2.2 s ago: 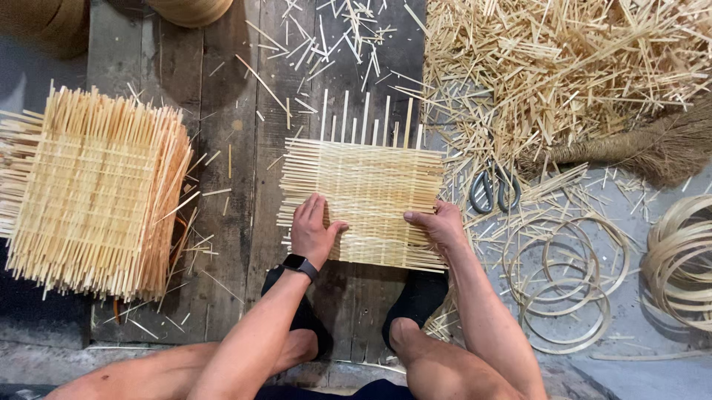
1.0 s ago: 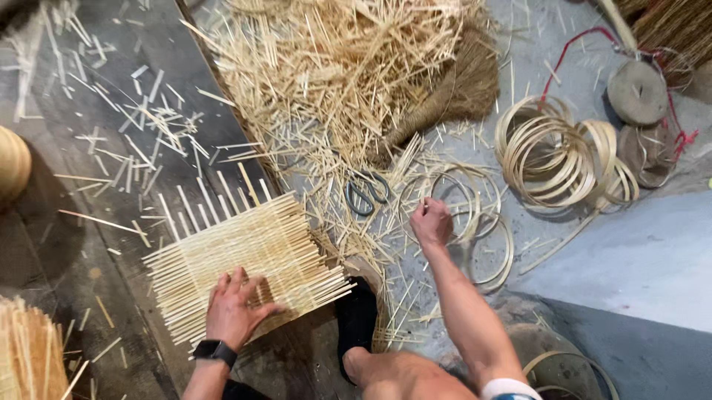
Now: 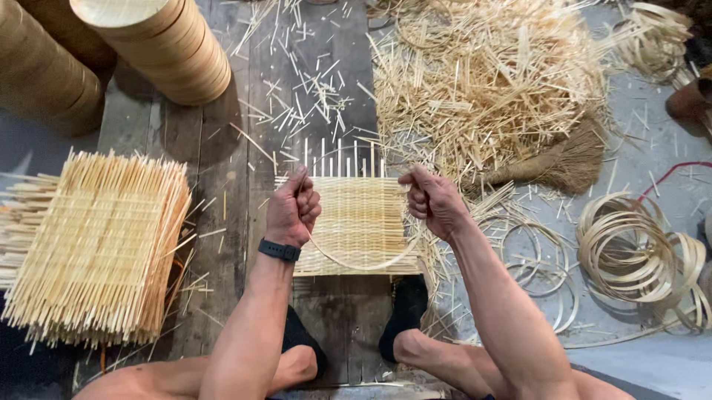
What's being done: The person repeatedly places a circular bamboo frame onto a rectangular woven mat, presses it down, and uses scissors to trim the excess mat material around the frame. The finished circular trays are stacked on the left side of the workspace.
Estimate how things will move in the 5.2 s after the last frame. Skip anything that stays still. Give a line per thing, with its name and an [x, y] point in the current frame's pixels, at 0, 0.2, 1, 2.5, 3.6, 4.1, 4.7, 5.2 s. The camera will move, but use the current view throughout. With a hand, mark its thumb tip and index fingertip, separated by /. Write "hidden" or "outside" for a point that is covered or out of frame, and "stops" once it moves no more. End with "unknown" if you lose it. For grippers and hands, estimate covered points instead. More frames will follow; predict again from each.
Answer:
woven bamboo mat: [350, 226] [350, 226] [350, 226] [362, 212] [368, 236] [358, 236] [356, 239] [374, 188]
circular bamboo hoop: [362, 206] [351, 206] [344, 230] [363, 222] [367, 236] [358, 236] [356, 239] [373, 192]
left hand: [295, 166]/[300, 183] [298, 191]/[302, 190] [304, 228]/[302, 221] [353, 191]/[353, 184] [349, 195]/[350, 197] [347, 192]/[339, 204] [337, 192]/[329, 211] [362, 197]/[342, 189]
right hand: [419, 170]/[405, 185] [398, 203]/[400, 199] [385, 226]/[389, 220] [339, 271]/[337, 237] [374, 189]/[373, 191] [383, 192]/[378, 191] [380, 193]/[378, 201] [483, 190]/[482, 185]

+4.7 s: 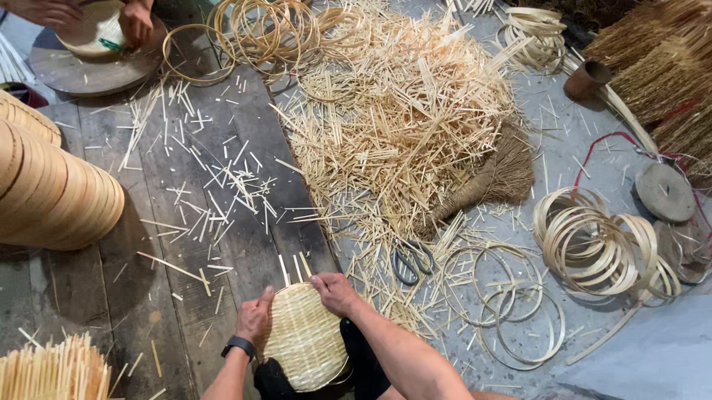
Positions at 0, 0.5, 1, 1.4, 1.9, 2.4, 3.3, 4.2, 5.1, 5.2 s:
woven bamboo mat: [304, 337] [296, 290] [294, 326] [288, 326] [299, 322] [299, 324] [309, 331] stops
circular bamboo hoop: [304, 337] [296, 293] [298, 330] [291, 330] [302, 325] [300, 327] [309, 331] stops
round wooden mold with handle: hidden hidden [298, 330] [296, 325] [305, 324] [301, 326] [313, 328] [314, 330] [310, 326] [310, 326]
gray-handled scissors: [411, 256] [411, 256] [411, 256] [375, 270] [426, 334] [393, 293] [356, 294] [362, 287] [362, 295] [354, 292]
left hand: [270, 290]/[269, 311] [285, 305]/[261, 304] [284, 351]/[261, 333] [322, 332]/[274, 305] [322, 342]/[291, 306] [323, 331]/[275, 311] [315, 358]/[311, 302] [333, 341]/[284, 313] [316, 364]/[311, 302] [316, 364]/[315, 302]
right hand: [313, 279]/[315, 286] [408, 251]/[406, 245] [398, 292]/[400, 282] [384, 296]/[386, 292] [446, 348]/[448, 341] [393, 309]/[409, 307] [368, 292]/[376, 288] [373, 296]/[383, 282] [372, 298]/[379, 287] [366, 300]/[373, 286]

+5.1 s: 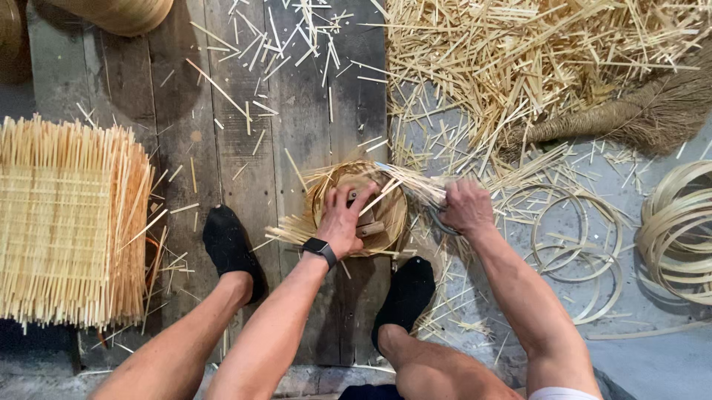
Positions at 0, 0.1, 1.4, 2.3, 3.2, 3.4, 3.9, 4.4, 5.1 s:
woven bamboo mat: [356, 209] [355, 209] [354, 211] [349, 213] [349, 214] [355, 217] [351, 219] [360, 220] [366, 232]
circular bamboo hoop: [358, 209] [358, 209] [354, 214] [349, 213] [349, 214] [355, 217] [351, 219] [360, 220] [366, 232]
round wooden mold with handle: [362, 209] [361, 209] [359, 214] [354, 213] [352, 214] [358, 218] [356, 219] [361, 220] [365, 237]
gray-handled scissors: [428, 196] [422, 190] [414, 200] [413, 194] [409, 188] [400, 184] [398, 185] [515, 126] [460, 176]
left hand: [354, 245]/[372, 185] [354, 245]/[376, 187] [349, 240]/[375, 195] [362, 241]/[342, 180] [360, 248]/[356, 190] [360, 253]/[366, 196] [350, 254]/[366, 199] [374, 253]/[356, 200] [360, 188]/[356, 185]
right hand: [436, 199]/[450, 191] [429, 200]/[444, 189] [438, 187]/[442, 181] [436, 187]/[442, 191] [434, 189]/[433, 185] [432, 197]/[442, 192] [432, 194]/[439, 181] [493, 131]/[501, 141] [398, 213]/[401, 212]

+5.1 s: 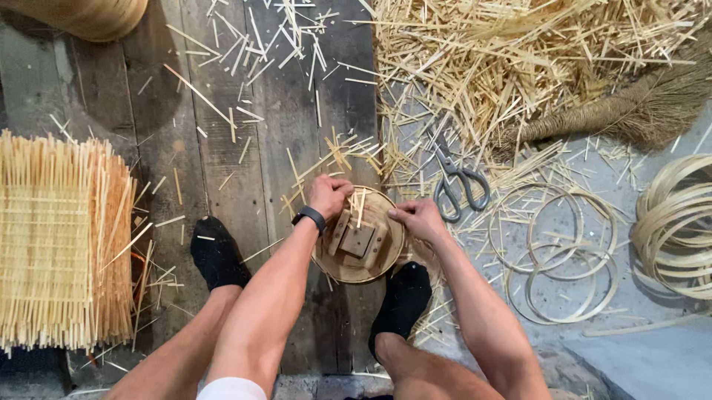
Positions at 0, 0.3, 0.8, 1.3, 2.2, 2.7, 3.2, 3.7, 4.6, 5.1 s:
woven bamboo mat: [358, 234] [358, 231] [356, 232] [355, 209] [346, 207] [321, 202] outside outside hidden hidden
circular bamboo hoop: [358, 234] [358, 231] [356, 232] [355, 209] [346, 207] [321, 202] outside outside hidden hidden
round wooden mold with handle: [358, 237] [357, 235] [356, 234] [355, 209] [345, 256] [358, 272] [360, 269] [296, 232] [305, 217] [298, 208]
woven bamboo mat: [47, 239] [47, 239] [47, 239] [47, 239] [47, 239] [47, 239] [47, 239] [47, 239] [59, 213] [34, 189]
left hand: [351, 187]/[347, 184] [337, 186]/[331, 175] [317, 218]/[309, 214] [340, 241]/[346, 239] [340, 215]/[338, 194] [283, 211]/[281, 205] [303, 153]/[307, 156] [228, 186]/[210, 170] [138, 253]/[111, 257] [58, 241]/[50, 236]
right hand: [391, 212]/[394, 211] [395, 217]/[399, 213] [403, 226]/[403, 230] [391, 231]/[388, 235] [353, 238]/[378, 200] [407, 245]/[406, 198] [408, 245]/[408, 199] [365, 214]/[359, 199] [373, 206]/[364, 211] [386, 198]/[379, 201]

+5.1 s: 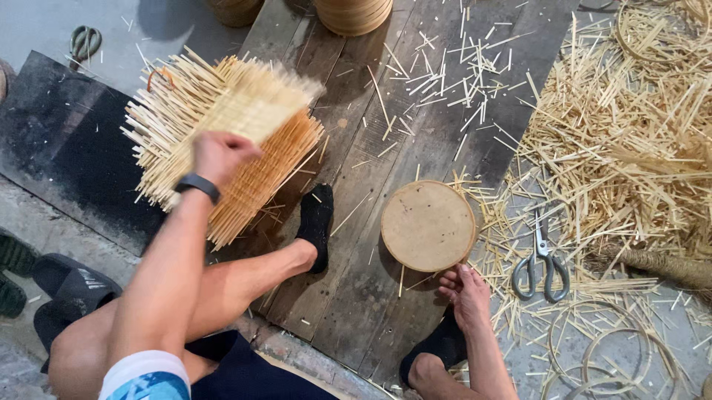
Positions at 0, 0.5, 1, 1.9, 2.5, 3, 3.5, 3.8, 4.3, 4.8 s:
woven bamboo mat: [243, 120] [232, 134] [229, 131] [230, 136] [233, 136] [234, 145] [330, 118] [423, 235] [420, 237] [411, 252]
left hand: [255, 153]/[249, 149] [274, 186]/[254, 159] [261, 184]/[246, 144] [266, 175]/[249, 167] [275, 179]/[257, 157] [195, 177]/[189, 179] [267, 125]/[271, 121] [375, 204]/[373, 203] [376, 219]/[368, 204] [385, 213]/[387, 181]
right hand: [464, 267]/[454, 267] [463, 270]/[452, 270] [461, 270]/[451, 269] [465, 272]/[454, 271] [465, 276]/[454, 275] [483, 272]/[470, 271] [524, 252]/[503, 241] [467, 259]/[485, 254] [465, 263]/[465, 251] [498, 247]/[536, 240]

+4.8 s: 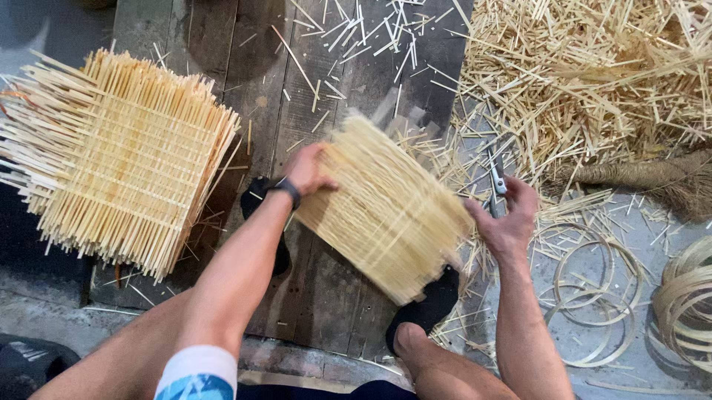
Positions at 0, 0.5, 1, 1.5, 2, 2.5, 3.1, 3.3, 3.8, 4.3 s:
woven bamboo mat: [380, 208] [377, 210] [376, 208] [374, 206] [378, 207] [388, 196] [387, 195] [386, 192] [386, 189] [397, 186]
left hand: [337, 184]/[330, 145] [369, 198]/[344, 157] [368, 198]/[350, 171] [367, 197]/[345, 159] [367, 198]/[337, 154] [339, 197]/[296, 166] [329, 200]/[323, 190] [330, 200]/[324, 191] [332, 201]/[324, 187] [364, 203]/[358, 155]
right hand: [467, 198]/[507, 178] [388, 194]/[394, 140] [389, 185]/[400, 148] [386, 183]/[398, 150] [426, 216]/[456, 195] [431, 227]/[434, 216] [434, 212]/[438, 200] [431, 210]/[438, 198] [408, 224]/[428, 210] [410, 220]/[429, 206]

